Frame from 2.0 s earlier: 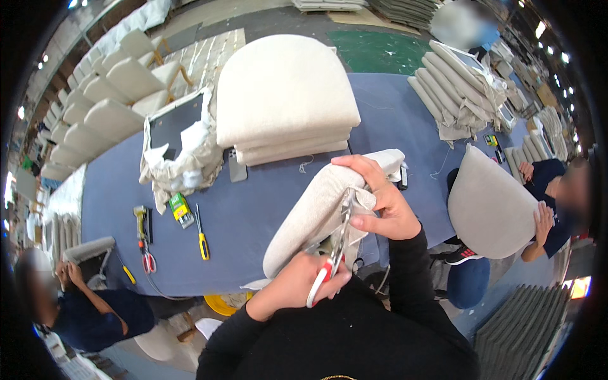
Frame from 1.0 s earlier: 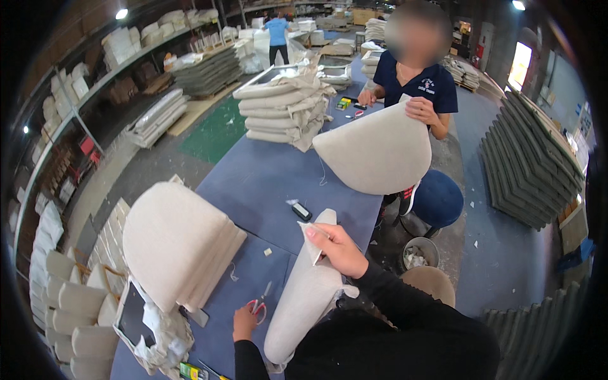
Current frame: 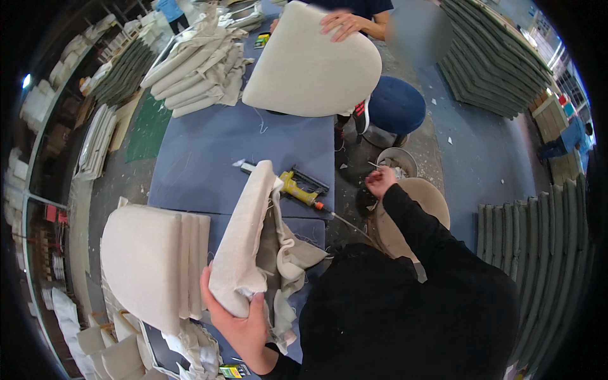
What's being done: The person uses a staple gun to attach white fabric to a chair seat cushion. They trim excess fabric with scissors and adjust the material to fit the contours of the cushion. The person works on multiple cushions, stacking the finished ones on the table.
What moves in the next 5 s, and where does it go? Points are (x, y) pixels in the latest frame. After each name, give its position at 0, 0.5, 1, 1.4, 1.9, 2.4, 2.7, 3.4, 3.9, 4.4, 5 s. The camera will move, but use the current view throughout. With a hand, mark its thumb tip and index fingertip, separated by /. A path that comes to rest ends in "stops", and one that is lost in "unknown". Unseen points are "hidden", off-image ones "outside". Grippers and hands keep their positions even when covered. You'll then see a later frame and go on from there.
white fabric seat cushion: (252, 247) (253, 233) (248, 244) (260, 252) (244, 255) (238, 264) (239, 266) (227, 272) (221, 272) stops
left hand: (259, 292)/(207, 269) (262, 278)/(214, 250) (254, 285)/(215, 275) (244, 274)/(207, 259) (224, 242)/(221, 252) (227, 252)/(225, 260) (230, 250)/(222, 254) (223, 255)/(219, 261) (209, 259)/(210, 267) (207, 257)/(206, 265) (202, 264)/(202, 271)
right hand: (376, 166)/(374, 170) (383, 159)/(381, 161) (246, 248)/(226, 236) (213, 258)/(192, 253) (201, 204)/(184, 202) (217, 238)/(195, 222) (218, 235)/(195, 220) (214, 247)/(206, 243) (200, 243)/(179, 233) (196, 245)/(178, 234) (196, 253)/(177, 242)

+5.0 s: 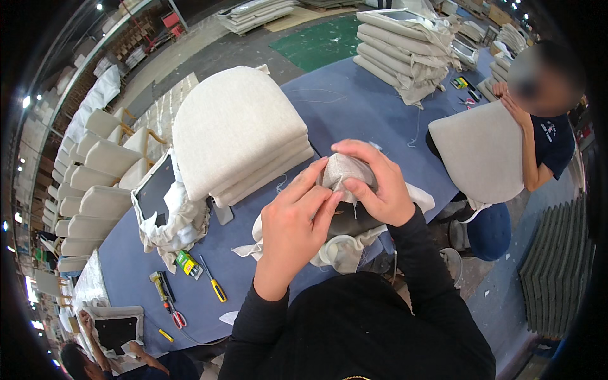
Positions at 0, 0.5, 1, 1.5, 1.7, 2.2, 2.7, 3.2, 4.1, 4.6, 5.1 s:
white fabric seat cushion: (342, 214) (332, 219) (332, 219) (334, 220) (331, 220) (325, 229) (291, 227) (288, 228) (291, 215) (287, 211) (287, 219)
yellow pneumatic staple gun: hidden hidden hidden hidden hidden hidden (396, 202) (400, 197) (324, 242) (319, 245) (320, 253)
left hand: (338, 196)/(328, 199) (335, 196)/(321, 197) (328, 207)/(317, 208) (324, 204)/(314, 209) (320, 206)/(309, 211) (325, 227)/(303, 180) (241, 231)/(214, 202) (250, 217)/(220, 189) (269, 215)/(242, 179) (266, 216)/(239, 182) (263, 227)/(238, 193)
right hand: (343, 184)/(340, 159) (333, 193)/(335, 186) (337, 183)/(324, 156) (328, 199)/(320, 163) (323, 201)/(316, 168) (327, 217)/(305, 187) (393, 214)/(402, 200) (397, 210)/(402, 197) (324, 245)/(302, 241) (311, 251)/(292, 245) (303, 263)/(291, 258)

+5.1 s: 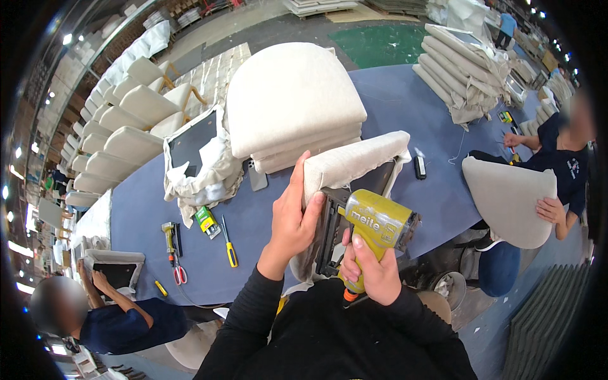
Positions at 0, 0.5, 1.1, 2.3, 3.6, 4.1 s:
white fabric seat cushion: (347, 190) (331, 205) (383, 224) (387, 244) (342, 221) (358, 217)
yellow pneumatic staple gun: (366, 233) (416, 215) hidden hidden (426, 218) (426, 218)
left hand: (319, 192)/(304, 152) (306, 218)/(278, 175) (364, 262)/(386, 218) (305, 233)/(314, 234) (295, 208)/(285, 194) (286, 203)/(298, 207)
right hand: (352, 236)/(337, 231) (408, 231)/(412, 220) (432, 183)/(414, 175) (450, 208)/(444, 200) (379, 229)/(389, 229) (384, 245)/(416, 200)

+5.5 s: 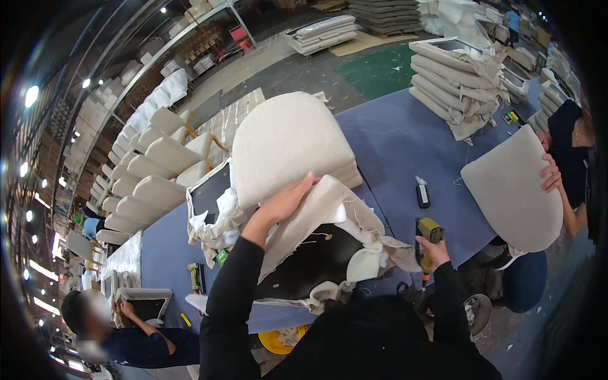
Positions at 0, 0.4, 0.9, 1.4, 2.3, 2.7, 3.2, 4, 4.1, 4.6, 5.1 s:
white fabric seat cushion: (318, 247) (321, 248) (326, 251) (327, 255) (330, 255) (324, 251) (330, 258) (331, 260) (331, 259) (322, 251) (325, 256)
yellow pneumatic staple gun: (427, 239) (378, 237) (376, 249) (371, 247) (370, 247) (372, 255) (380, 256) (383, 260) (383, 259) (373, 261) (378, 267)
left hand: (312, 178)/(317, 181) (336, 175)/(339, 188) (351, 170)/(355, 178) (370, 196)/(373, 180) (360, 201)/(369, 167) (348, 175)/(350, 181) (359, 207)/(368, 172) (354, 216)/(367, 170) (356, 217)/(365, 168) (340, 182)/(340, 192) (355, 212)/(356, 181)
right hand: (416, 241)/(425, 229) (372, 237)/(380, 212) (381, 243)/(389, 218) (385, 243)/(394, 220) (380, 231)/(394, 216) (381, 243)/(388, 219) (382, 244)/(389, 218) (378, 253)/(385, 219) (378, 253)/(384, 220) (379, 252)/(383, 224) (383, 255)/(390, 223)

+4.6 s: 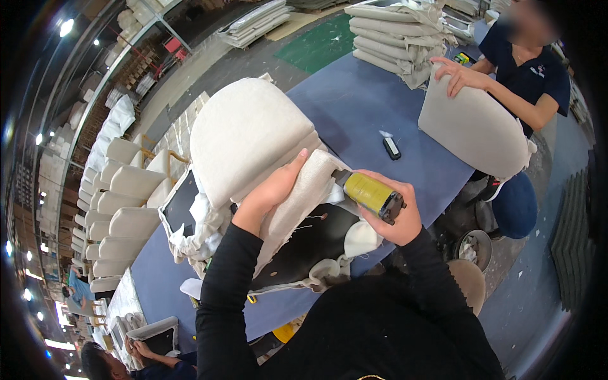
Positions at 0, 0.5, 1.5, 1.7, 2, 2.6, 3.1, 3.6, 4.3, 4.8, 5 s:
white fabric seat cushion: (306, 228) (311, 229) (292, 246) (299, 246) (294, 238) (306, 257) (304, 258) (323, 237) (327, 210) (303, 210) (304, 212)
yellow pneumatic staple gun: (371, 195) (379, 199) (406, 197) (368, 197) (368, 197) (368, 197) (368, 197) (368, 197) (409, 198) (380, 178) (372, 175)
left hand: (302, 151)/(305, 163) (327, 173)/(319, 144) (299, 256)/(279, 220) (309, 258)/(287, 224) (300, 253)/(273, 224) (312, 288)/(282, 240) (313, 293)/(289, 252) (322, 273)/(294, 224) (303, 216)/(278, 180) (287, 131)/(294, 147) (299, 139)/(303, 156)
right hand: (364, 207)/(360, 177) (369, 209)/(367, 175) (421, 202)/(421, 182) (394, 177)/(392, 167) (330, 239)/(321, 195) (346, 241)/(333, 205) (338, 247)/(328, 209) (367, 210)/(349, 185) (399, 215)/(410, 193) (375, 197)/(379, 165) (362, 190)/(362, 156)

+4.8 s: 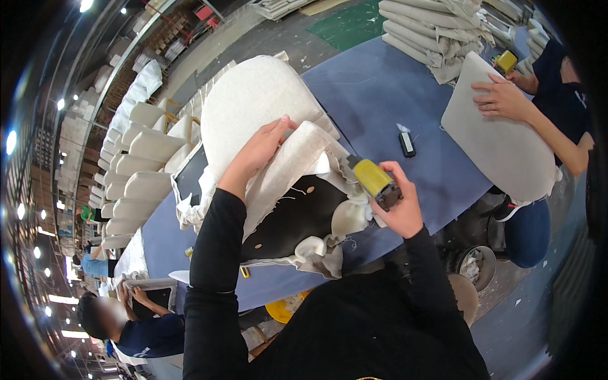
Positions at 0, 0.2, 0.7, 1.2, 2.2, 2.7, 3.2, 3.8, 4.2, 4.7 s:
white fabric seat cushion: (295, 199) (296, 201) (302, 205) (306, 203) (304, 208) (301, 210) (297, 210) stops
yellow pneumatic staple gun: (374, 182) (363, 180) (367, 177) (359, 181) (361, 176) (358, 186) (344, 193) (351, 185) (335, 198) (328, 204)
left hand: (287, 118)/(296, 133) (299, 127)/(306, 143) (330, 147)/(329, 107) (325, 157)/(330, 106) (323, 152)/(324, 115) (321, 164)/(330, 117) (313, 171)/(326, 118) (310, 171)/(315, 130) (302, 178)/(316, 131) (297, 181)/(312, 130)
right hand: (370, 200)/(380, 167) (354, 192)/(359, 155) (359, 183)/(367, 156) (355, 194)/(358, 158) (352, 187)/(358, 157) (349, 195)/(354, 164) (340, 206)/(344, 172) (341, 193)/(347, 164) (335, 210)/(336, 175) (328, 214)/(327, 179)

